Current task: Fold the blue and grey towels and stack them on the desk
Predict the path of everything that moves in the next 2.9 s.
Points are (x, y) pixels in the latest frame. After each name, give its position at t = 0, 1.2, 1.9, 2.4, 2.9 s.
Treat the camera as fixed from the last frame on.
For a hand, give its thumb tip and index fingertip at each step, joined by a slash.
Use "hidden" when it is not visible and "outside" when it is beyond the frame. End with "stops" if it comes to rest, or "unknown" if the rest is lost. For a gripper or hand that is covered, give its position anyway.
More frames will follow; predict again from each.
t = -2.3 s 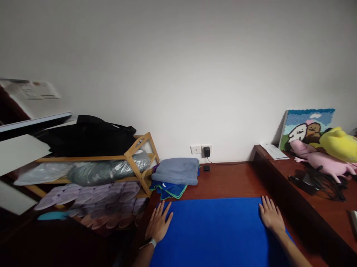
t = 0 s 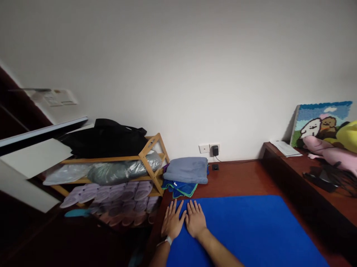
blue towel: (237, 230) (240, 237) (237, 237) (237, 240) (237, 232)
left hand: (185, 212)/(183, 201) (179, 243)/(180, 227) (181, 259)/(184, 239) (178, 235)/(180, 223) (183, 213)/(180, 202)
right hand: (187, 213)/(188, 202) (215, 234)/(214, 217) (291, 249)/(288, 224) (276, 235)/(279, 216) (201, 215)/(202, 203)

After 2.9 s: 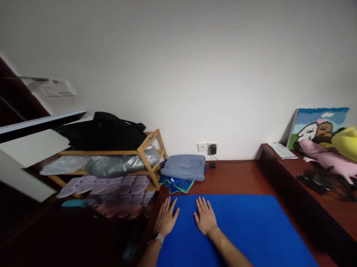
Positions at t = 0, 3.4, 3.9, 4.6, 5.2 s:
blue towel: (229, 230) (194, 229) (190, 232) (197, 259) outside
right hand: (194, 212)/(196, 200) (167, 208)/(162, 205) (167, 203)/(164, 203) (216, 193)/(215, 190) (311, 184)/(293, 174)

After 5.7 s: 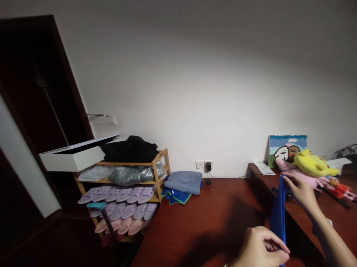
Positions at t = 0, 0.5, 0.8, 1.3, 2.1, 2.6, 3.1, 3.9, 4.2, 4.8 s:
blue towel: (279, 215) (224, 228) (212, 232) (210, 237) (208, 232) (209, 234) (210, 234) (210, 233) (210, 233) (208, 230)
left hand: (288, 259)/(288, 251) (205, 245)/(204, 247) (186, 257)/(186, 260) unknown
right hand: (284, 177)/(282, 174) (204, 198)/(201, 194) (219, 226)/(218, 218) (224, 222)/(227, 213) (227, 216)/(228, 207) stops

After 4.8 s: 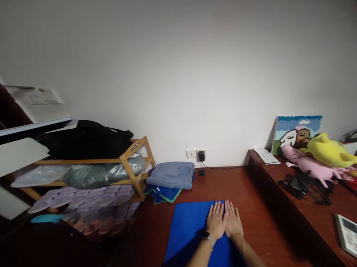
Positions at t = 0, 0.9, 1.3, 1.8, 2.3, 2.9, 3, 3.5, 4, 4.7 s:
left hand: (223, 213)/(222, 202) (187, 212)/(184, 202) (190, 211)/(188, 200) (219, 213)/(217, 201) (181, 210)/(178, 200) (222, 214)/(223, 203) (217, 214)/(218, 202) (181, 214)/(181, 202) (182, 213)/(181, 202) (222, 234)/(220, 217)
right hand: (223, 215)/(224, 203) (223, 212)/(225, 202) (223, 213)/(225, 202) (223, 213)/(225, 202) (222, 213)/(225, 202) (223, 214)/(224, 203) (223, 213)/(225, 203) (223, 214)/(225, 203) (225, 222)/(228, 210) (225, 231)/(227, 217)

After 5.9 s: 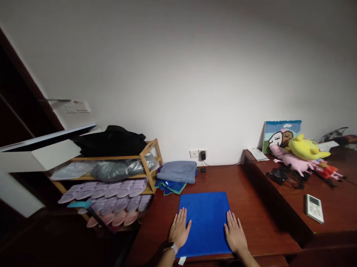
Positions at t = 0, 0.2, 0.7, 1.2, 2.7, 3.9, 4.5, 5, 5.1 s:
left hand: (190, 220)/(186, 209) (197, 219)/(194, 207) (211, 228)/(208, 215) (183, 227)/(179, 216) (189, 237)/(185, 222) (211, 207)/(209, 195) (183, 203)/(183, 195) (218, 203)/(218, 193) (222, 203)/(221, 193)
right hand: (225, 224)/(228, 213) (225, 224)/(227, 213) (225, 225)/(227, 214) (225, 225)/(228, 213) (225, 225)/(227, 213) (221, 201)/(223, 193) stops

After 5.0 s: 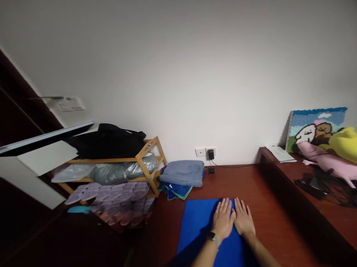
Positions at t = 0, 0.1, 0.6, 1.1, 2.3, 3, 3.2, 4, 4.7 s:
blue towel: (211, 232) (210, 232) (211, 234) (210, 237) (248, 187) (247, 182) stops
grey towel: (183, 172) (183, 172) (183, 172) (183, 172) (183, 172) (183, 172) (183, 172) (176, 179) (188, 248)
left hand: (231, 214)/(230, 201) (235, 215)/(234, 202) (181, 217)/(180, 206) (170, 225)/(167, 214) stops
right hand: (234, 212)/(235, 201) (234, 213)/(234, 202) (233, 210)/(236, 200) (231, 210)/(233, 199) (242, 191)/(243, 182) (235, 182)/(235, 178) (211, 183)/(210, 185) (187, 166)/(190, 171) outside/(223, 264)

